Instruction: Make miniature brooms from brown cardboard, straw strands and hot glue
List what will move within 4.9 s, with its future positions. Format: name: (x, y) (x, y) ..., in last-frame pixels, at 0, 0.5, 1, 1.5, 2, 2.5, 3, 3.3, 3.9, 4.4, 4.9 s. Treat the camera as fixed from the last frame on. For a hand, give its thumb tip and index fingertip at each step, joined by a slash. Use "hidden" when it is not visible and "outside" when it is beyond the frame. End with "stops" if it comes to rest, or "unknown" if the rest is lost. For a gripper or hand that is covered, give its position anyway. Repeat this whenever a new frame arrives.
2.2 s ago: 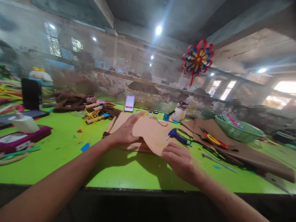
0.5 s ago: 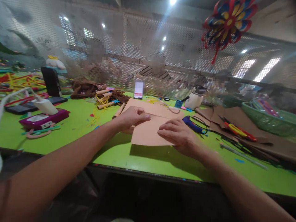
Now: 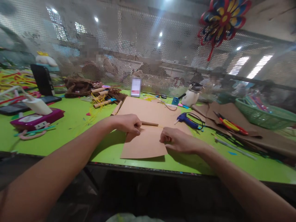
tan cardboard piece: (145, 144) (147, 146) (147, 145) (151, 136) (152, 124) (158, 125) (157, 125) (158, 126) (158, 127) (155, 129) (157, 129)
left hand: (138, 134)/(134, 134) (142, 134)/(136, 133) (148, 131)/(143, 132) (149, 131)/(150, 133) (151, 117)/(153, 122) (158, 122)/(156, 120) (157, 122)/(155, 120) (155, 122)/(154, 120) (154, 124)/(153, 121) (150, 125)/(147, 128) (152, 126)/(149, 128)
right hand: (169, 146)/(165, 145) (192, 154)/(191, 153) (159, 167)/(150, 152) (162, 139)/(161, 143) (162, 123)/(165, 128) (165, 123)/(168, 128) (165, 123)/(166, 120) (167, 122)/(165, 122) (166, 124)/(170, 131) (164, 126)/(168, 133) (165, 125)/(166, 131)

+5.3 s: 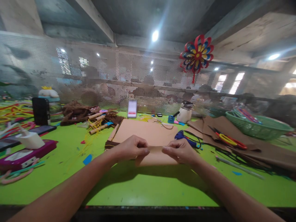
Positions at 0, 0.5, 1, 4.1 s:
tan cardboard piece: (155, 156) (153, 169) (146, 174) (149, 172)
left hand: (151, 153)/(146, 156) (153, 160)/(150, 166) (151, 164)/(150, 169) (138, 179)/(136, 186)
right hand: (164, 149)/(171, 158) (158, 160)/(169, 167) (154, 186)/(153, 183) (171, 199)/(162, 182)

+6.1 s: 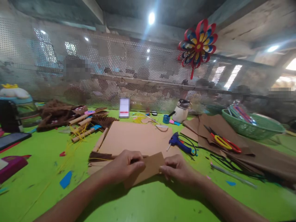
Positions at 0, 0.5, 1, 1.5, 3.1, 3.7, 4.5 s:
tan cardboard piece: (147, 169) (143, 173) (143, 169) (139, 178) (138, 183) (140, 184) (140, 185)
red and black utility knife: (223, 142) (223, 142) (223, 142) (223, 142) (212, 133) (190, 178) (191, 182)
left hand: (144, 163)/(141, 170) (148, 171)/(148, 185) (146, 170)/(150, 174) (140, 179)/(137, 178) (140, 175)/(140, 181) (144, 174)/(143, 173) (144, 175)/(144, 174)
right hand: (160, 170)/(166, 181) (160, 170)/(164, 179) (168, 158)/(166, 165) (225, 132)/(227, 138) (212, 117)/(212, 123) (200, 186)/(196, 179) (201, 195)/(196, 184)

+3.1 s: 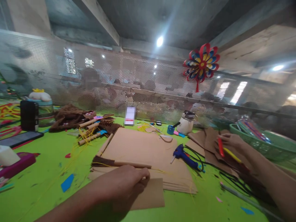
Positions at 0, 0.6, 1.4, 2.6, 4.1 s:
tan cardboard piece: (141, 194) (142, 195) (143, 196) outside outside
red and black utility knife: (221, 147) (199, 200) (201, 206) outside outside
left hand: (143, 185)/(143, 191) (147, 184)/(146, 183) (148, 185)/(147, 185) (159, 219)/(163, 215) outside
right hand: (220, 130)/(221, 136) (210, 206)/(205, 197) (212, 218)/(205, 205) outside outside

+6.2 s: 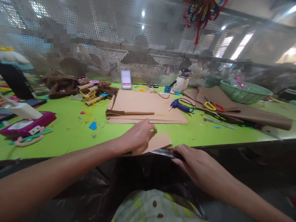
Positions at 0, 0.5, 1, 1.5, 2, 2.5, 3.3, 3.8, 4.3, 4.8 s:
tan cardboard piece: (154, 143) (166, 139) (163, 139) (163, 140) (163, 139) (163, 139) (162, 139) (166, 135) (165, 135) (160, 127)
red and black utility knife: (173, 154) (184, 151) (181, 152) (176, 154) (173, 152) (170, 153) (183, 138) (195, 94) (187, 97) (187, 91)
left hand: (154, 132)/(157, 131) (166, 129)/(166, 132) (153, 136)/(158, 139) (154, 137)/(157, 140) (154, 136)/(157, 140) (153, 137)/(156, 141) (154, 137)/(155, 140) (165, 147)/(160, 135) (166, 148)/(163, 132) (158, 131)/(159, 122)
right hand: (176, 160)/(174, 157) (186, 155)/(183, 151) (182, 157)/(180, 150) (177, 160)/(181, 160) (174, 159)/(176, 158) (172, 159)/(175, 159) (186, 141)/(184, 137) (193, 96)/(195, 96) (189, 90)/(188, 90) (171, 126)/(168, 124)

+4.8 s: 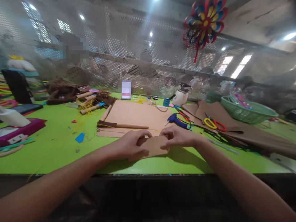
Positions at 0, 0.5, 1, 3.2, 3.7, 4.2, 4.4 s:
tan cardboard piece: (152, 147) (149, 123) (146, 127) (152, 138) (149, 136) (167, 107) (173, 107)
tan cardboard strip: hidden (156, 115) (162, 109) hidden hidden hidden hidden
left hand: (148, 153)/(151, 140) (147, 116)/(143, 119) (142, 124)/(144, 116) (143, 131)/(141, 130) (144, 124)/(143, 126) (138, 117)/(137, 116) (126, 125)/(129, 121)
right hand: (163, 148)/(161, 143) (160, 112)/(168, 120) (176, 103)/(172, 107) unknown

